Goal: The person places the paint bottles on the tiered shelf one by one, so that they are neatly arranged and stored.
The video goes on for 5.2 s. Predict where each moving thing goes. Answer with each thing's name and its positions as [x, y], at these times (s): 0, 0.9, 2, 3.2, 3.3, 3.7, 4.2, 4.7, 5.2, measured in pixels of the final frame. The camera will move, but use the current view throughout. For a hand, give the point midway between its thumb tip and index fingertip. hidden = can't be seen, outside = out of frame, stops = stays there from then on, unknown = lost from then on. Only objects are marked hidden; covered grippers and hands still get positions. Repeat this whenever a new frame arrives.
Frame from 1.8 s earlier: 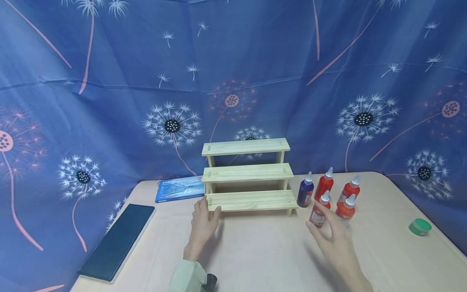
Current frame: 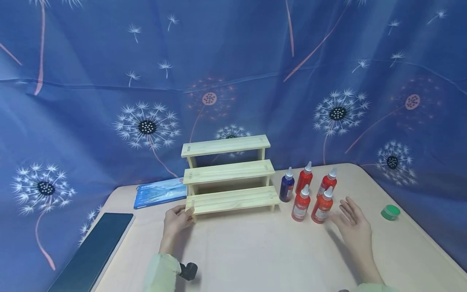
orange-red paint bottle: [322, 207] [323, 206] [315, 211] [270, 179] [268, 174] [263, 164] [258, 157] stops
right hand: [347, 205] [327, 203] [319, 204] [274, 174] [273, 170] [268, 159] [263, 153] [262, 153] [268, 151]

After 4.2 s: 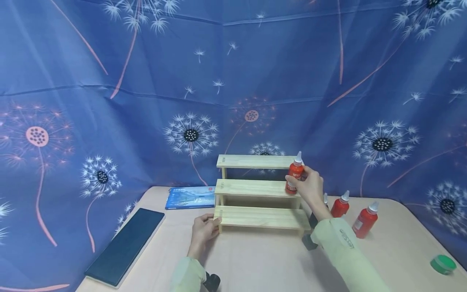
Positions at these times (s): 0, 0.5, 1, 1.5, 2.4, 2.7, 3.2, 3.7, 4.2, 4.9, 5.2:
red paint bottle: [346, 234] [346, 234] [346, 234] [346, 234] [346, 234] [346, 234] [353, 233] [346, 231] [328, 219] [297, 196] [282, 187]
right hand: [298, 173] [297, 172] [304, 171] [329, 182] [363, 224] [357, 231] [343, 234] [338, 231] [320, 218] [294, 194] [280, 185]

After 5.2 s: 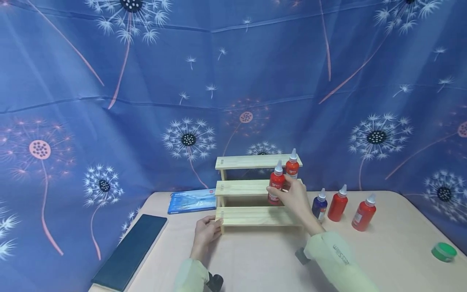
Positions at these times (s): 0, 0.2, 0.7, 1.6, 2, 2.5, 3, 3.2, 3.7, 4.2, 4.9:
red paint bottle: [276, 185] [270, 180] [264, 175] [261, 173] stops
right hand: [277, 183] [271, 178] [264, 171] [262, 171] [269, 173] [284, 188] [314, 209] [327, 216] [358, 221] [382, 222] [375, 212]

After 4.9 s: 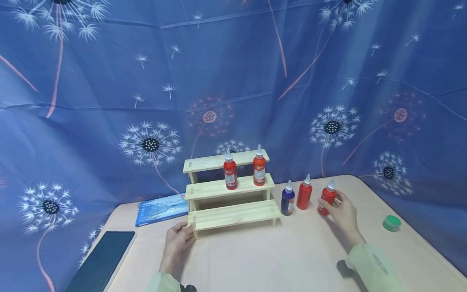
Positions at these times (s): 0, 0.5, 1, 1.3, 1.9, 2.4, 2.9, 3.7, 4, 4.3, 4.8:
red paint bottle: [327, 200] [327, 201] [321, 205] [309, 208] [285, 202] [270, 200] [263, 199] stops
right hand: [336, 197] [332, 197] [324, 200] [313, 203] [287, 198] [271, 195] [264, 195] [276, 197] [288, 200] [302, 202] [319, 201]

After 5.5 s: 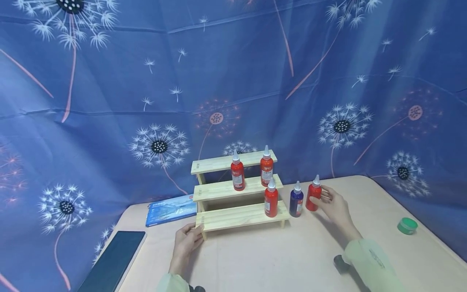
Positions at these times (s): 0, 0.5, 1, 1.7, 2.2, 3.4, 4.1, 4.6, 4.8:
red paint bottle: [314, 195] [313, 195] [316, 202] [303, 215] [282, 219] [248, 205] stops
right hand: [323, 192] [317, 192] [321, 198] [305, 211] [283, 214] [249, 200] [249, 200] [252, 200] [255, 204]

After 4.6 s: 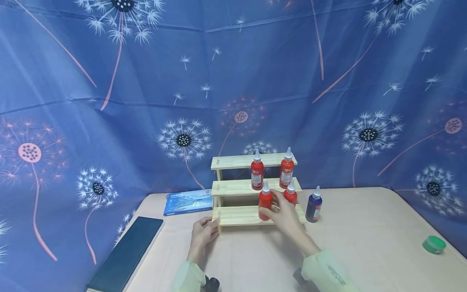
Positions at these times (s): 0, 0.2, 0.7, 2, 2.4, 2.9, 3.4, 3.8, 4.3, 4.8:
dark blue paint bottle: [314, 206] [314, 206] [314, 206] [314, 206] [315, 205] [314, 206] [318, 208] [318, 214] [306, 225] [276, 230]
right hand: [270, 200] [274, 204] [290, 217] [328, 206] [323, 202] [317, 204] [319, 206] [319, 211] [305, 221] [276, 227]

